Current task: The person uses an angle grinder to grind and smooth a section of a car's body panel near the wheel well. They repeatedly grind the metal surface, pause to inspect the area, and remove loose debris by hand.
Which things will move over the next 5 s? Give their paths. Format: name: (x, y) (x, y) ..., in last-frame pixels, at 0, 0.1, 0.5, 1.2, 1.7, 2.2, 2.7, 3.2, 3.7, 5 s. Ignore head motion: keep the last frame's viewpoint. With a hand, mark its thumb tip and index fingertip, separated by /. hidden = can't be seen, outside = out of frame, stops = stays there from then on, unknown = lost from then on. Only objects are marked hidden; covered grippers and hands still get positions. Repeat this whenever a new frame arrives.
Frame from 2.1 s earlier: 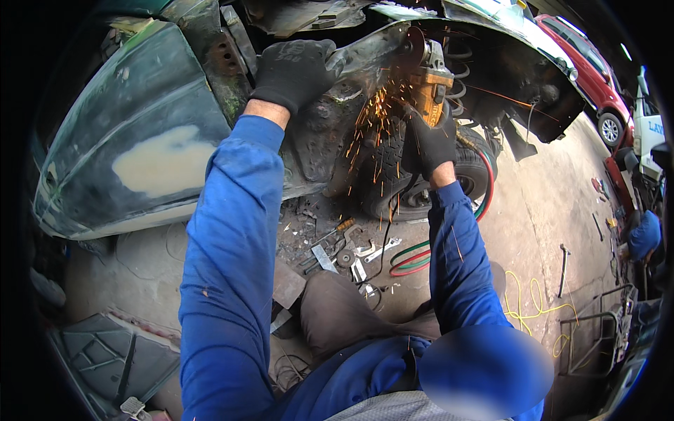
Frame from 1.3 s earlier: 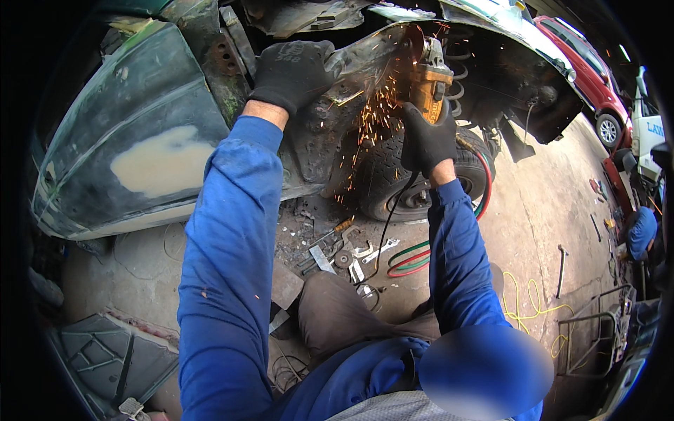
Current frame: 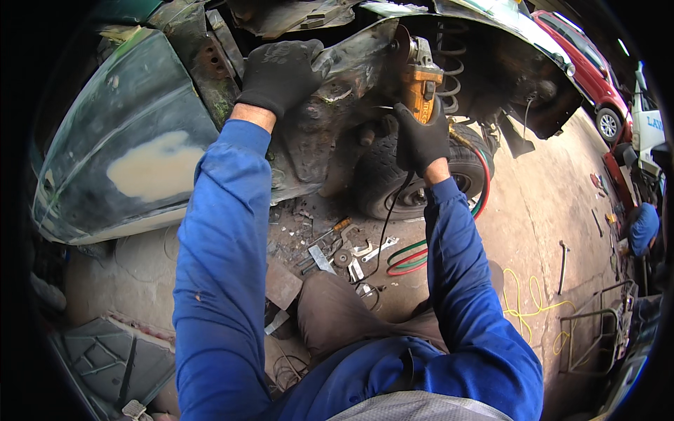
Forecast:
orange angle grinder: (421, 88) (422, 86) (420, 124) (379, 233) (372, 245) (373, 246) (374, 240) (377, 231) (372, 232) (368, 230)
left hand: (330, 57)/(317, 49) (330, 57)/(317, 49) (326, 57)/(314, 49) (314, 73)/(297, 41) (357, 67)/(326, 19) (359, 45)/(320, 20) (354, 59)/(330, 18) (277, 29)/(296, 4) (263, 31)/(288, 1) (287, 22)/outside
right hand: (398, 106)/(414, 95) (399, 104)/(413, 95) (403, 147)/(414, 132) (385, 254)/(383, 236) (386, 262)/(372, 243) (384, 262)/(372, 249) (386, 256)/(375, 244) (389, 247)/(378, 232) (382, 246)/(372, 231) (379, 244)/(368, 225)

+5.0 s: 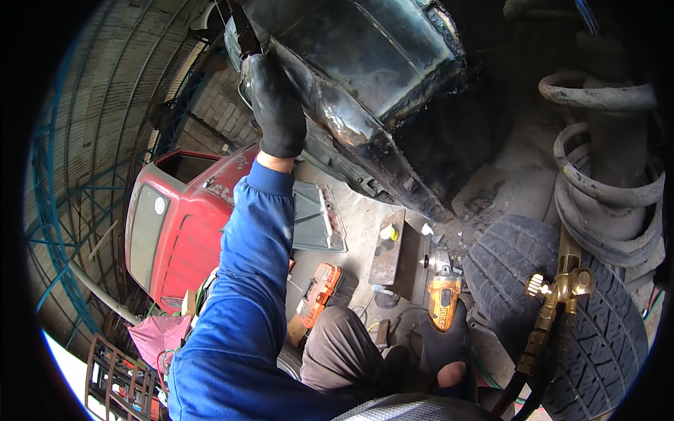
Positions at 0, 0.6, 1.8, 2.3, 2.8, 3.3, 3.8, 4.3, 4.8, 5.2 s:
orange angle grinder: (443, 300) (446, 301) (443, 303) (433, 300) (491, 187) (480, 70) (502, 80) (499, 76) (473, 47) (501, 102)
left hand: (275, 71)/(262, 54) (279, 65)/(279, 49) (312, 74)/(301, 48) (335, 90)/(338, 66) (325, 74)/(343, 59) (318, 72)/(339, 58) (315, 72)/(339, 59) (315, 75)/(334, 56) (316, 75)/(334, 56) (342, 84)/(341, 56)
right hand: (425, 320)/(458, 298) (428, 321)/(459, 299) (421, 322)/(442, 308) (407, 322)/(428, 306) (438, 229)/(498, 211) (445, 134)/(510, 111) (490, 156)/(537, 114) (491, 163)/(542, 114) (452, 126)/(515, 92) (482, 171)/(536, 131)

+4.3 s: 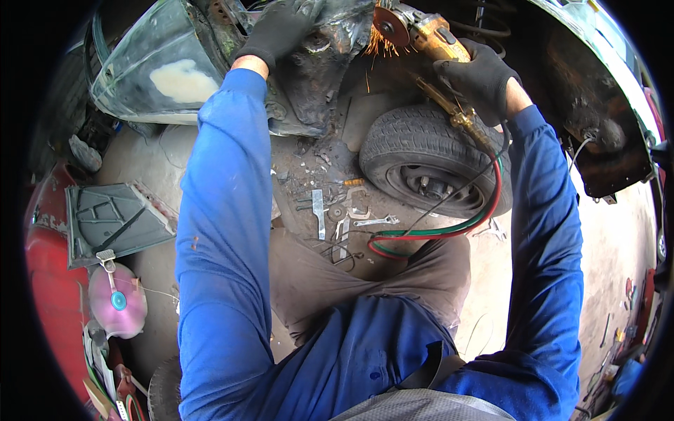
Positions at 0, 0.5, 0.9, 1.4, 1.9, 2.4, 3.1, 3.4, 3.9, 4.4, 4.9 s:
orange angle grinder: (438, 40) (443, 30) (434, 49) (425, 81) (421, 119) (363, 197) (348, 217) (344, 223) (336, 221) (343, 210) (394, 226)
left hand: outside outside (309, 13)/outside (306, 17)/outside (303, 18)/outside (276, 11)/outside (272, 1)/outside outside outside (312, 10)/outside (329, 16)/outside
right hand: (438, 68)/(444, 56) (435, 53)/(439, 46) (428, 72)/(435, 62) (424, 104)/(436, 95) (416, 137)/(417, 144) (358, 211)/(357, 207) (343, 226)/(339, 224) (341, 232)/(338, 229) (343, 227)/(339, 221) (355, 220)/(353, 212) (390, 246)/(393, 238)

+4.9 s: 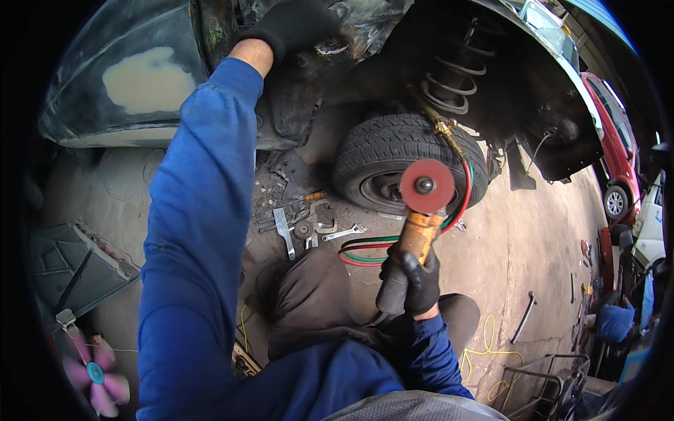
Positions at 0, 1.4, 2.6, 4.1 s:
orange angle grinder: (418, 234) (446, 311) (440, 320) hidden
left hand: (341, 18)/outside (358, 11)/outside (359, 10)/(365, 8) (391, 4)/outside
right hand: (410, 253)/(401, 246) (436, 308)/(431, 308) (411, 299)/(405, 303) (510, 164)/(503, 154)

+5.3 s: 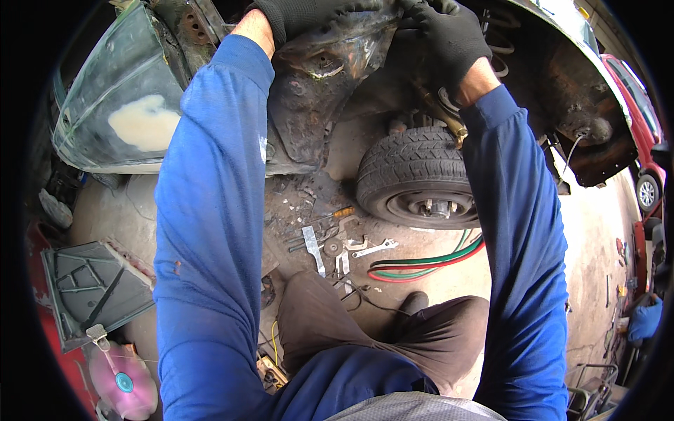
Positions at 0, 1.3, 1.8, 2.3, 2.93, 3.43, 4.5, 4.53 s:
right hand: outside/(399, 7) outside unknown

